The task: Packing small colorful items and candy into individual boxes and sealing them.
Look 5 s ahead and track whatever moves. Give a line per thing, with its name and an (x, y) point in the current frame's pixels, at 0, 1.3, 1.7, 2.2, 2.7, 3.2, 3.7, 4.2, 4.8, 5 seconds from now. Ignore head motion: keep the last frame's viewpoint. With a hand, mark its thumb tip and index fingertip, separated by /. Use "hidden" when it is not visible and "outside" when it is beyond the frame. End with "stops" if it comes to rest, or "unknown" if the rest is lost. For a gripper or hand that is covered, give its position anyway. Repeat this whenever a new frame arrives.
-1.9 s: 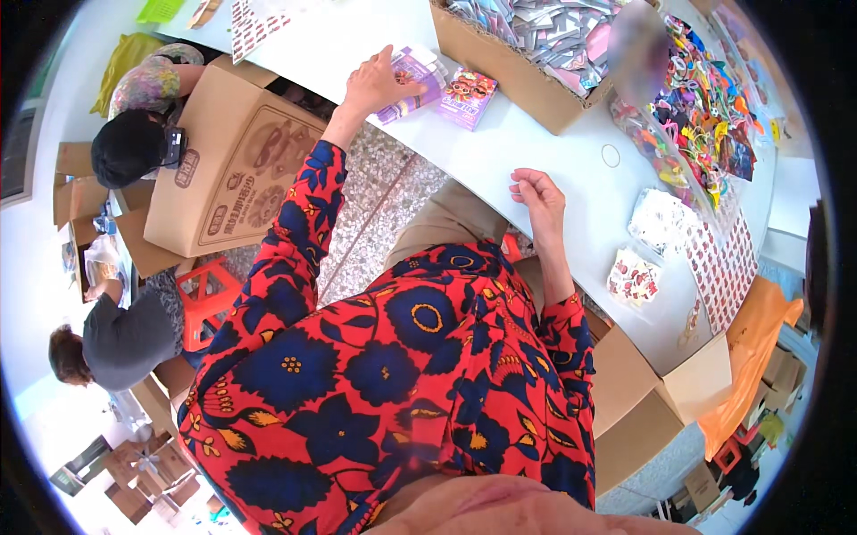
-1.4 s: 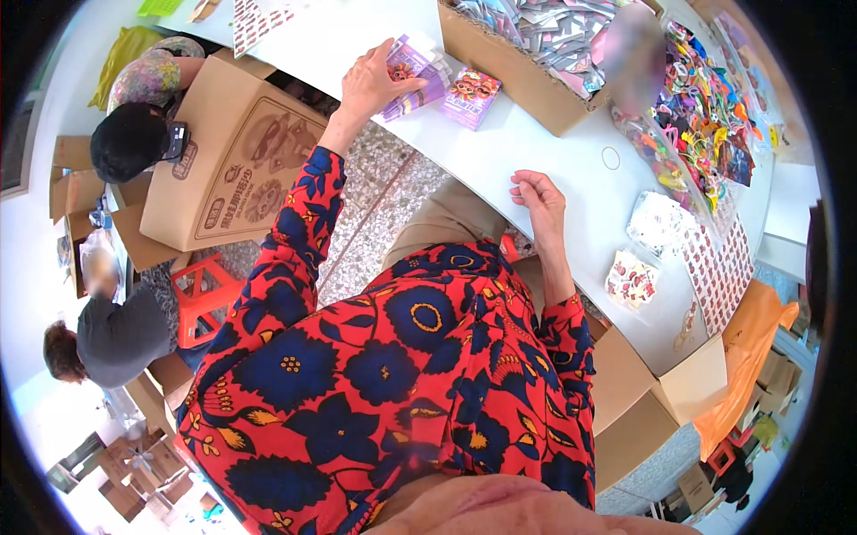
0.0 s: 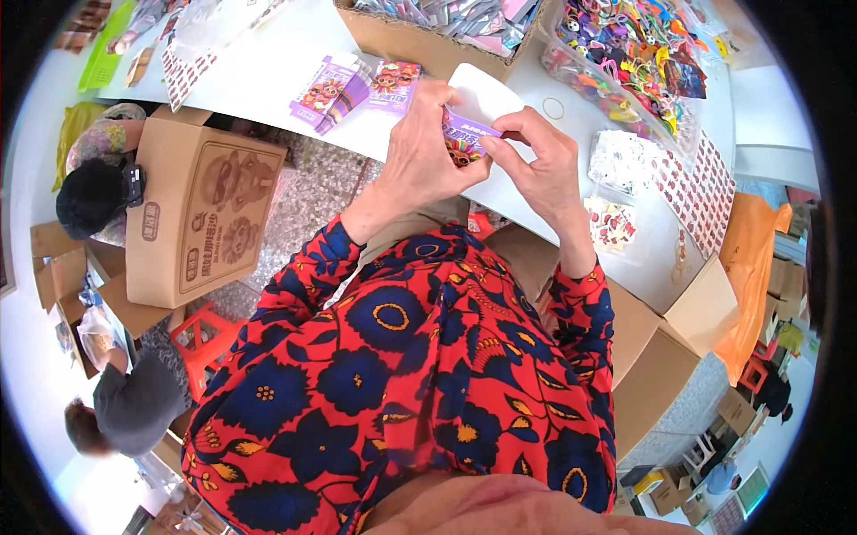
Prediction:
purple cartoon-printed box: (466, 136) (498, 189) (512, 179) (514, 193) (509, 197) (506, 186) (496, 195) (502, 181) (498, 171) (493, 166)
left hand: (482, 150)/(452, 93) (499, 194)/(501, 165) (504, 182)/(497, 157) (499, 194)/(499, 173) (493, 194)/(495, 174) (489, 185)/(495, 137) (476, 178)/(486, 146) (508, 204)/(479, 113) (506, 196)/(489, 119) (500, 191)/(485, 116)
right hand: (485, 141)/(494, 126) (523, 176)/(518, 121) (540, 181)/(533, 161) (541, 188)/(541, 177) (533, 190)/(540, 172) (527, 176)/(549, 154) (523, 184)/(532, 171) (528, 180)/(567, 143) (519, 181)/(517, 137) (511, 176)/(503, 140)

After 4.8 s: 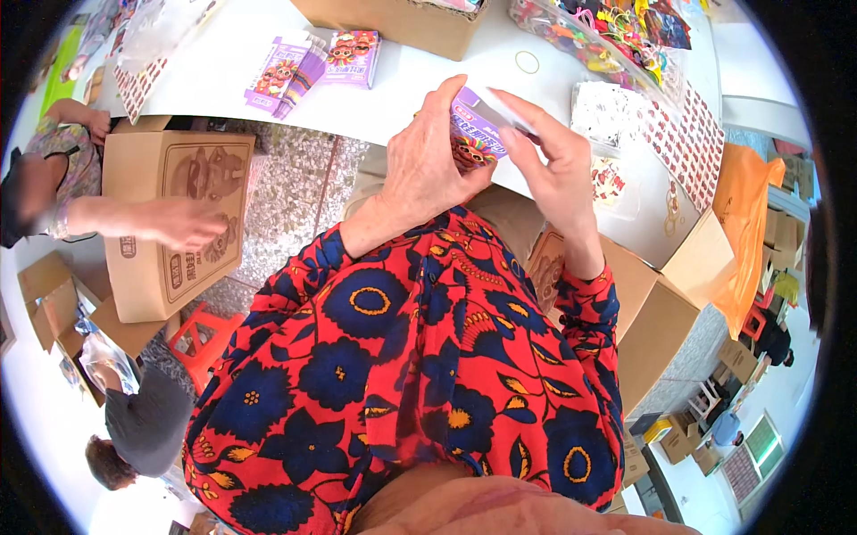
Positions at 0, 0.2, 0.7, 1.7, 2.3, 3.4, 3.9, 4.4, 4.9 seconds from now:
purple cartoon-printed box: (474, 134) (468, 129) (483, 136) (475, 130) (465, 124) (458, 114) (460, 147) (455, 212) (456, 218)
left hand: (486, 160)/(458, 79) (478, 155)/(454, 77) (478, 160)/(468, 83) (471, 157)/(460, 81) (472, 148)/(445, 71) (472, 139)/(435, 61) (476, 163)/(438, 96) (449, 186)/(456, 164) (451, 200)/(453, 170)
right hand: (498, 143)/(491, 96) (489, 138)/(476, 100) (509, 113)/(495, 79) (494, 113)/(482, 90) (481, 105)/(472, 87) (495, 115)/(488, 95) (484, 140)/(483, 116) (483, 184)/(477, 163) (484, 198)/(479, 175)

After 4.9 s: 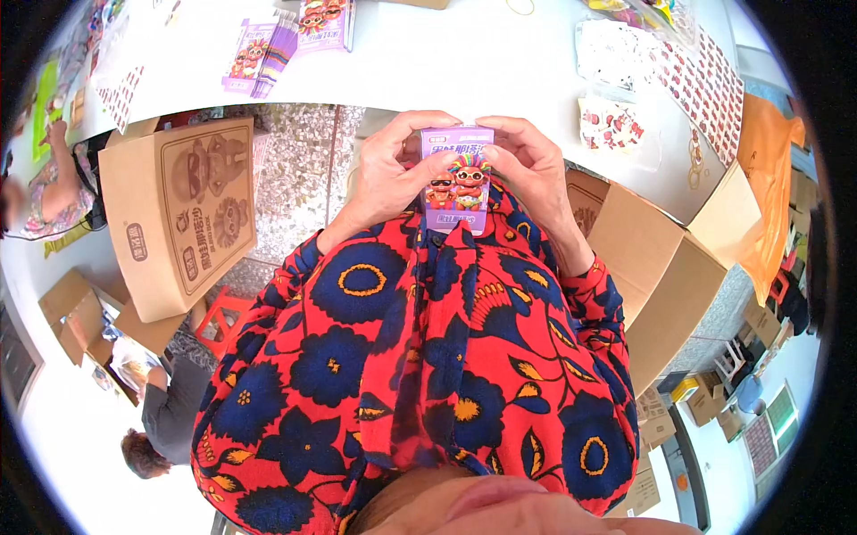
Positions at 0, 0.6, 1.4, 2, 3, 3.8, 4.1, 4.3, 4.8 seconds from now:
purple cartoon-printed box: (457, 177) (466, 134) (470, 89) (374, 43) (359, 50) (383, 58) (391, 56) (385, 56) (378, 56)
left hand: (449, 158)/(448, 125) (447, 88)/(456, 81) (480, 115)/(490, 74) (399, 64)/(394, 38) (378, 69)/(377, 46) (405, 81)/(403, 55) (409, 76)/(408, 49) (403, 76)/(400, 50) (396, 75)/(394, 48)
right hand: (486, 152)/(478, 128) (491, 134)/(473, 102) (482, 97)/(484, 67) outside outside outside outside outside outside

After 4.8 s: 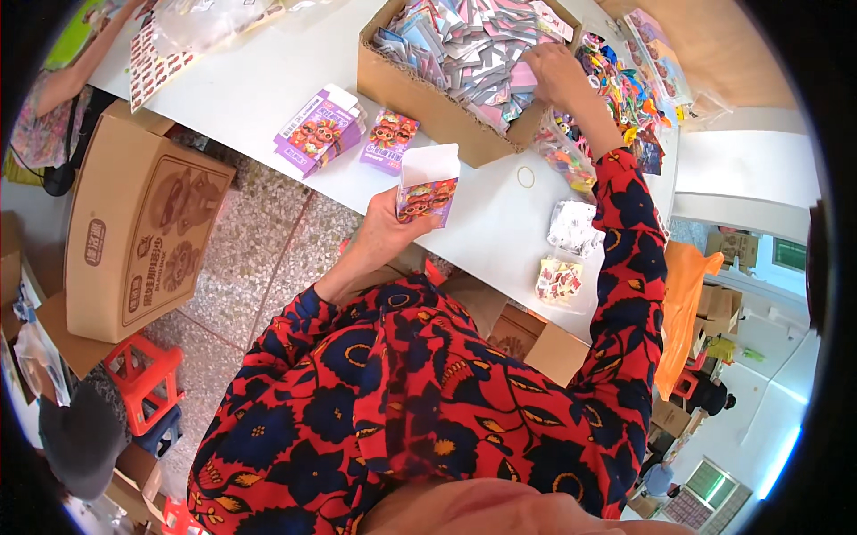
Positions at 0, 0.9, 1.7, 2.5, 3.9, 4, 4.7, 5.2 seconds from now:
purple cartoon-printed box: (426, 195) (472, 241) (457, 253) (427, 234) (440, 203) (446, 207) (486, 209) (486, 217)
pink and silver packet: (525, 74) (517, 227) (467, 232) (432, 217) (443, 192) (450, 196) (491, 191) hidden
dark purple plastic toy: hidden hidden hidden hidden (597, 66) (610, 70) (554, 180) (515, 215)
left hand: (437, 219)/(439, 193) (473, 264)/(484, 231) (465, 281)/(473, 245) (430, 256)/(437, 230) (440, 223)/(450, 197) (444, 226)/(453, 199) (484, 233)/(502, 198) (490, 242)/(499, 216)
right hand: (542, 86)/(528, 61) (567, 226)/(541, 204) (584, 234)/(590, 214) (585, 191)/(585, 178) (607, 70)/(609, 67) (621, 77)/(618, 72) (584, 184)/(571, 174) (534, 223)/(528, 207)

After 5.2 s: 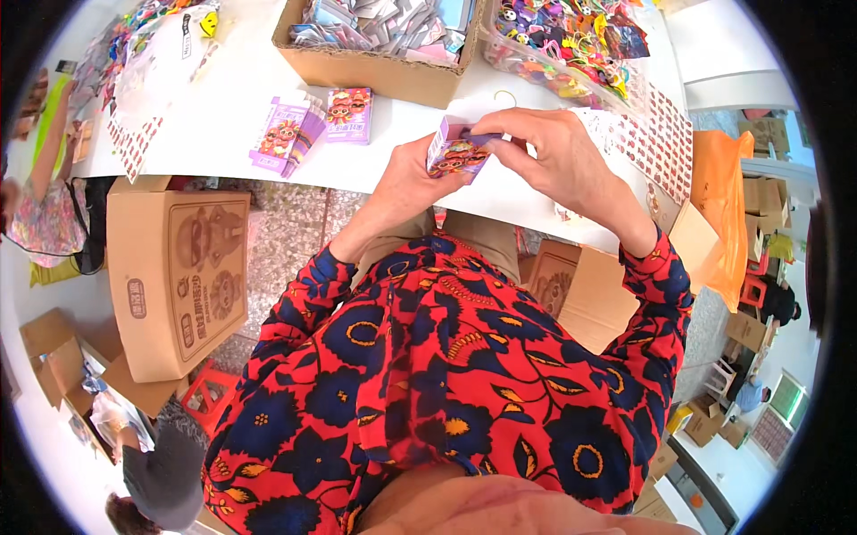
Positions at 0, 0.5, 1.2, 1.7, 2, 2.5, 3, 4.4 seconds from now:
purple cartoon-printed box: (458, 152) (463, 163) (477, 158) (459, 147) (460, 145) (469, 147) (476, 156) (505, 159)
pink and silver packet: hidden hidden (482, 139) (458, 133) (460, 133) (471, 136) (476, 141) (504, 137)
small charm with maroon loop: hidden hidden hidden hidden hidden hidden (571, 23) (543, 132)
left hand: (470, 176)/(471, 147) (472, 178)/(473, 156) (482, 178)/(488, 143) (464, 170)/(464, 138) (466, 169)/(465, 140) (473, 172)/(474, 142) (482, 184)/(483, 149) (512, 181)/(516, 148)
right hand: (498, 139)/(482, 124) (487, 183)/(464, 163) (535, 115)/(521, 107) outside outside outside (572, 24)/(572, 24) (569, 124)/(561, 123)

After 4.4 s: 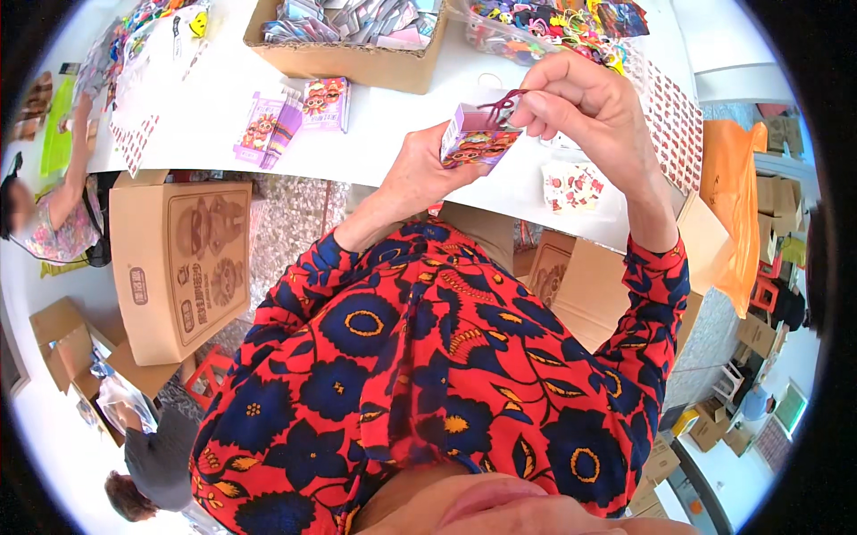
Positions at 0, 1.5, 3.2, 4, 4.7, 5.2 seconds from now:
purple cartoon-printed box: (478, 142) (464, 159) (487, 174) (472, 170) (478, 174) (489, 177)
pink and silver packet: (475, 119) (468, 137) hidden (477, 150) (482, 156) hidden
small white paper tag: hidden (586, 102) (516, 169) hidden hidden hidden
small red cartoon sticker: hidden hidden hidden (584, 180) (596, 167) (516, 161)
left hand: (485, 165)/(490, 130) (472, 181)/(473, 149) (483, 190)/(492, 162) (482, 188)/(481, 158) (481, 192)/(483, 160) (489, 196)/(496, 165)
right hand: (531, 97)/(523, 97) (596, 120)/(586, 100) (540, 170)/(544, 166) (582, 183)/(586, 174) (603, 168)/(604, 168) (537, 166)/(542, 158)

